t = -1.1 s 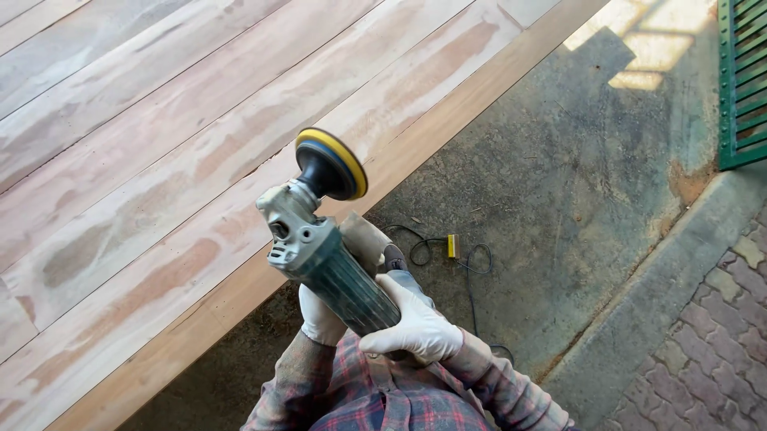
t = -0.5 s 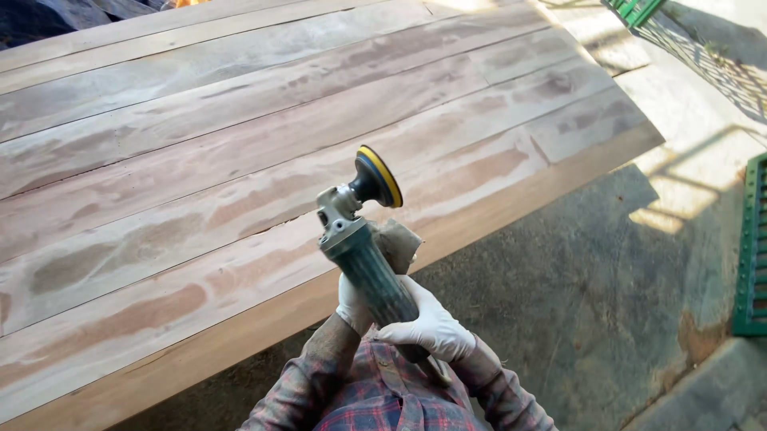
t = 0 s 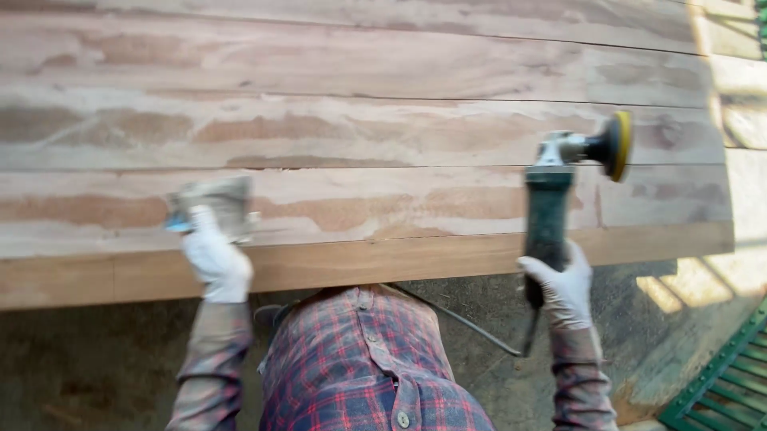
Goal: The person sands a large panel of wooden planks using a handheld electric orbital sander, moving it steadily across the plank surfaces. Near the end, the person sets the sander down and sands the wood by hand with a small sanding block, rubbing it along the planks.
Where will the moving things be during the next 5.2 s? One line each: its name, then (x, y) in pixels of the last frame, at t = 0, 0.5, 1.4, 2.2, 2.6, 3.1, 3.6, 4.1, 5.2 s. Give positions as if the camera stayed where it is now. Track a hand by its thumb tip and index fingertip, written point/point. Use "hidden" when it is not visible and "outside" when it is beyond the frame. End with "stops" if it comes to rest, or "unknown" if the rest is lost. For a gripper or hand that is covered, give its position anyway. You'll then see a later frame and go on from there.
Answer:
green electric sander with yellow-rimmed disc: (551, 192) (554, 118) (525, 116) (562, 137) stops
folded grey and blue sandpaper: (216, 206) (136, 260) (301, 176) (259, 230) (242, 220) (171, 164) (200, 161) (235, 150) (236, 146)
folded blue sandpaper: hidden hidden hidden (263, 196) (252, 194) (410, 209) (468, 219) (464, 183) (402, 122)
left hand: (192, 204)/(197, 188) (101, 266)/(109, 248) (278, 179)/(303, 171) (242, 203)/(269, 197) (252, 224)/(270, 216) (197, 187)/(178, 151) (226, 186)/(208, 152) (252, 174)/(241, 142) (257, 173)/(245, 142)
right hand: (522, 259)/(541, 239) (527, 152)/(561, 140) (508, 146)/(544, 124) (289, 183)/(301, 164) (250, 221)/(248, 194) (407, 198)/(405, 195) (491, 213)/(487, 209) (462, 186)/(457, 178) (409, 126)/(414, 105)

